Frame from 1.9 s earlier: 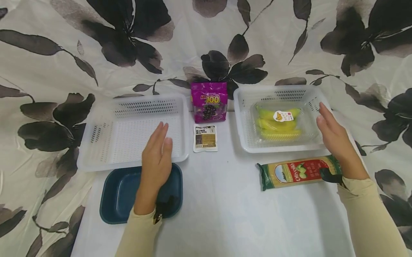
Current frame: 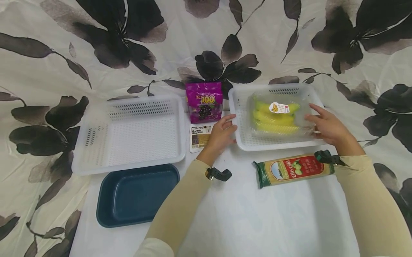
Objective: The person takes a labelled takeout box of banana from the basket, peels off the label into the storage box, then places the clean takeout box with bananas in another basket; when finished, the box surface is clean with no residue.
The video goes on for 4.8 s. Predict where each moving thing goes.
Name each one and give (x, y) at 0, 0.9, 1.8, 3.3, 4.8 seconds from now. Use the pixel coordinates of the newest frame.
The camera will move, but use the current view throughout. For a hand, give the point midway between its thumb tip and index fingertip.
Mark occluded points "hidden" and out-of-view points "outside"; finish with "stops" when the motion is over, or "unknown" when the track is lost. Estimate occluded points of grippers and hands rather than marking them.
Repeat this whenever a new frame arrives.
clear plastic takeout box of bananas: (279, 116) (291, 124) (258, 179) (222, 183) (218, 182)
white banana label sticker: (279, 108) (295, 117) (256, 171) (219, 178) (215, 177)
right hand: (299, 108) (319, 117) (283, 160) (241, 166) (237, 166)

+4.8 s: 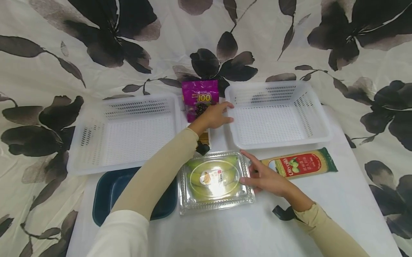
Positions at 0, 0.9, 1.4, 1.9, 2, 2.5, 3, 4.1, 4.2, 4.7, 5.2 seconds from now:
left hand: (227, 113) (184, 150) (182, 164) (187, 164) (189, 166) (191, 169) (192, 170) stops
right hand: (234, 165) (221, 163) (201, 171) (200, 172) (201, 172) (200, 171) (201, 172) (202, 172) (202, 172) (203, 171) (206, 172)

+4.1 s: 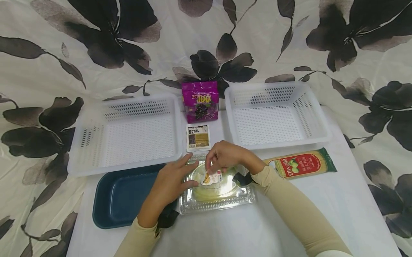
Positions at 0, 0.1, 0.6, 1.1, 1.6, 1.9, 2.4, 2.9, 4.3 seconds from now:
white banana label sticker: (212, 177) (212, 177) (212, 177) (213, 177) (216, 177) (219, 175) (213, 175) (206, 173) (142, 184)
left hand: (193, 173) (193, 173) (192, 173) (193, 173) (193, 173) (193, 173) (192, 173) (184, 174) (93, 185)
right hand: (202, 172) (202, 172) (203, 171) (206, 172) (205, 171) (207, 170) (206, 169) (203, 171) (141, 181)

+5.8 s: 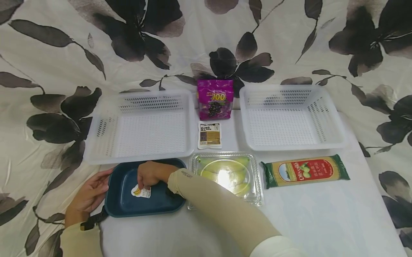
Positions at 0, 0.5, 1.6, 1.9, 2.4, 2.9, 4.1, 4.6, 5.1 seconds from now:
left hand: (108, 178) (107, 178) (107, 178) (107, 178) (108, 178) (107, 176) (180, 174) (196, 181) (198, 180)
right hand: (139, 187) (136, 191) (142, 191) (143, 190) (143, 194) (183, 176) (254, 170) (246, 176) (245, 175)

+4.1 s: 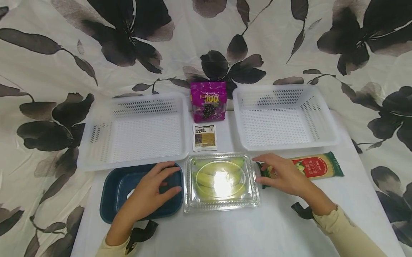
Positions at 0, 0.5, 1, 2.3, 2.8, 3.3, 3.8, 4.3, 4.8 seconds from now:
clear plastic takeout box of bananas: (221, 181) (221, 181) (222, 182) (223, 182) (227, 182) (229, 189) (203, 160) (154, 132) (141, 127)
left hand: (175, 177) (191, 183) (193, 182) (193, 181) (197, 180) (196, 186) (164, 161) (118, 131) (108, 123)
right hand: (248, 170) (241, 177) (239, 176) (240, 177) (243, 177) (247, 180) (226, 153) (178, 121) (157, 118)

